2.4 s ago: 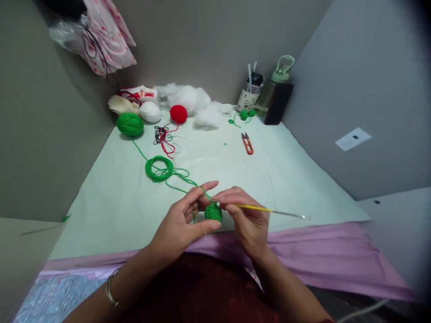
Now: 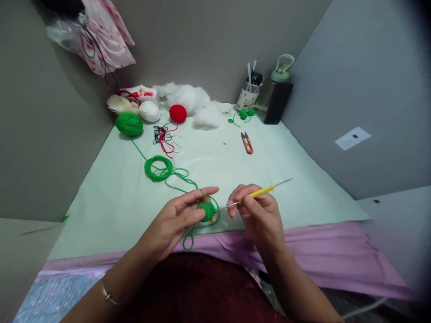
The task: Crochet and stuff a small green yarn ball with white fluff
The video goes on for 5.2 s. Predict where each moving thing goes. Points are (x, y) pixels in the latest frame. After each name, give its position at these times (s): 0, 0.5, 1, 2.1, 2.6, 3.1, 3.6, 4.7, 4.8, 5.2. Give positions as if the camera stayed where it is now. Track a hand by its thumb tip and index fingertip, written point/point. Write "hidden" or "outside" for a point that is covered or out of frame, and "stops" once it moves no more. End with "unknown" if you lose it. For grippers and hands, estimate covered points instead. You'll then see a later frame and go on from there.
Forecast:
yellow-handled crochet hook: (259, 192) (259, 192) (258, 202) (250, 252) (241, 249) (232, 254) (269, 224) (246, 194) (246, 195) (254, 194)
small green crocheted ball: (207, 212) (209, 214) (209, 213) (204, 208) (208, 206) (211, 208) (205, 212) (210, 212) (209, 214) (202, 220)
left hand: (206, 209)/(216, 190) (207, 210)/(219, 192) (219, 225)/(216, 183) (215, 211)/(210, 181) (211, 210)/(205, 182) (211, 208)/(206, 182) (213, 218)/(211, 181) (210, 214)/(213, 185) (210, 213)/(213, 186) (201, 210)/(221, 197)
right hand: (244, 197)/(236, 200) (246, 196)/(238, 201) (233, 203)/(225, 203) (219, 221)/(207, 218) (218, 220)/(209, 214) (218, 218)/(205, 216) (234, 216)/(226, 213) (234, 195)/(229, 197) (235, 194)/(230, 196) (239, 195)/(232, 201)

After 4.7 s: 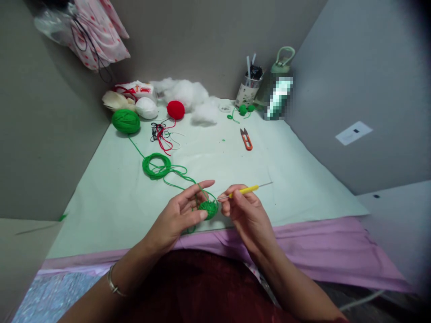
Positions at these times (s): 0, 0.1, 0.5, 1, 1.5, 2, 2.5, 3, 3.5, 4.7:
yellow-handled crochet hook: (245, 190) (245, 191) (253, 190) (250, 210) (251, 213) (249, 221) (254, 217) (250, 221) (249, 206) (261, 208)
small green crocheted ball: (209, 209) (208, 211) (200, 217) (210, 218) (210, 225) (208, 221) (209, 218) (207, 213) stops
left hand: (209, 211)/(212, 182) (208, 210)/(212, 183) (199, 207)/(219, 194) (214, 222)/(217, 189) (211, 232)/(218, 195) (216, 228)/(218, 189) (217, 228)/(214, 183) (215, 221)/(205, 174) (220, 222)/(203, 172) (218, 218)/(209, 178)
right hand: (232, 191)/(228, 194) (234, 191)/(229, 193) (238, 192)/(231, 197) (222, 211)/(215, 211) (223, 226)/(218, 200) (218, 222)/(210, 214) (222, 216)/(213, 213) (220, 214)/(209, 210) (226, 207)/(217, 205) (231, 215)/(219, 221)

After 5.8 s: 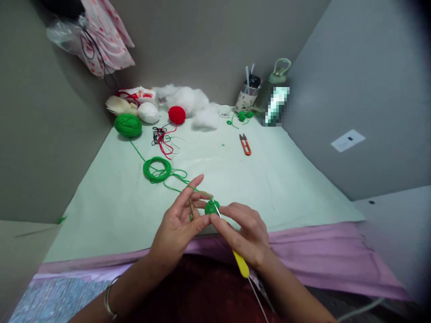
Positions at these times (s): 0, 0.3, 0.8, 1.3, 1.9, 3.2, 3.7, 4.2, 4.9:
yellow-handled crochet hook: (239, 257) (251, 248) (234, 247) (259, 243) (269, 234) (254, 199) (252, 198) (256, 195) (250, 210)
small green crocheted ball: (212, 208) (213, 210) (211, 207) (211, 212) (208, 213) (203, 223) (205, 219) (207, 217) (206, 211)
left hand: (212, 214)/(201, 178) (215, 216)/(204, 182) (212, 211)/(200, 182) (218, 218)/(201, 177) (209, 213)/(213, 185) (204, 206)/(222, 199) (205, 201)/(218, 191) (204, 203)/(216, 191) (214, 219)/(207, 182)
right hand: (220, 221)/(210, 219) (222, 220)/(211, 213) (218, 219)/(207, 213) (223, 219)/(214, 214) (233, 220)/(222, 214) (234, 205)/(228, 209) (232, 201)/(225, 204) (241, 198)/(234, 205) (222, 210)/(217, 207)

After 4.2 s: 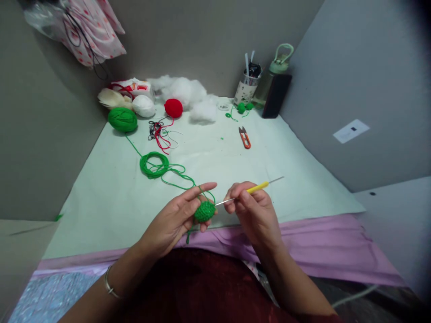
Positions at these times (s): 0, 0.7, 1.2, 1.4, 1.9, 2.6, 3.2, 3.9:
yellow-handled crochet hook: (255, 188) (249, 203) (260, 193) (264, 196) (259, 198) (255, 200) (242, 219) (244, 193)
small green crocheted ball: (205, 212) (203, 206) (204, 205) (202, 204) (202, 204) (203, 207) (201, 212) (199, 210)
left hand: (201, 197)/(214, 185) (211, 213)/(205, 176) (203, 199)/(207, 192) (202, 197)/(206, 191) (200, 196)/(207, 191) (203, 201)/(211, 190) (212, 221)/(198, 167) (211, 219)/(197, 169)
right hand: (240, 192)/(232, 198) (220, 204)/(214, 201) (232, 190)/(226, 187) (235, 193)/(229, 192) (228, 195)/(222, 195) (226, 198)/(219, 196) (212, 212)/(203, 206) (228, 197)/(219, 201)

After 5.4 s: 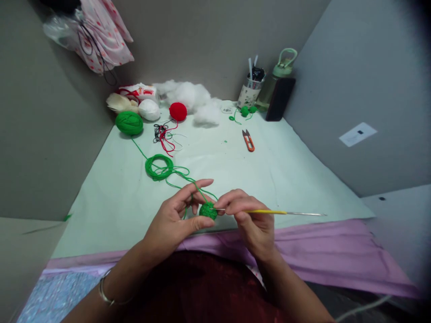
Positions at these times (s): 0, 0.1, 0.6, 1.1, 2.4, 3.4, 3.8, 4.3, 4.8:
yellow-handled crochet hook: (267, 212) (267, 214) (263, 268) (256, 201) (245, 256) (265, 213) (250, 203) (257, 205) (264, 201)
left hand: (216, 219)/(212, 182) (215, 220)/(213, 183) (217, 216)/(214, 184) (215, 220)/(215, 186) (213, 211)/(219, 191) (206, 214)/(210, 188) (214, 217)/(204, 182) (213, 216)/(208, 183) (201, 208)/(209, 194)
right hand: (235, 213)/(224, 214) (236, 213)/(227, 216) (224, 229)/(218, 226) (230, 211)/(222, 212) (221, 225)/(215, 218) (239, 211)/(231, 210) (237, 201)/(230, 201) (237, 203)/(231, 203) (247, 202)/(240, 202)

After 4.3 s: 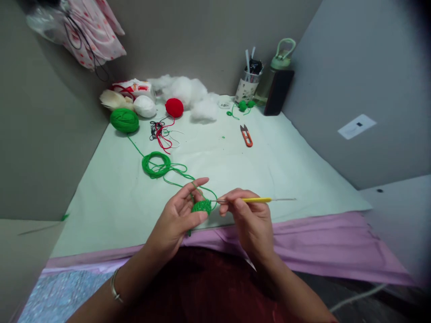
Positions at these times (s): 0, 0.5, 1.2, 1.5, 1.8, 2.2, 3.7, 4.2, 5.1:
yellow-handled crochet hook: (255, 200) (261, 196) (271, 204) (266, 206) (264, 205) (266, 209) (259, 201) (258, 206) (262, 201)
left hand: (210, 213)/(205, 180) (198, 204)/(207, 190) (201, 199)/(209, 194) (202, 197)/(209, 194) (203, 199)/(209, 197) (202, 198)/(208, 196) (211, 210)/(206, 172) (212, 208)/(202, 169) (208, 206)/(210, 185)
right hand: (234, 199)/(228, 199) (244, 197)/(237, 198) (243, 197)/(235, 196) (236, 201)/(229, 200) (236, 200)/(229, 199) (233, 202)/(226, 201) (231, 200)/(222, 200) (225, 197)/(216, 195) (232, 195)/(225, 194)

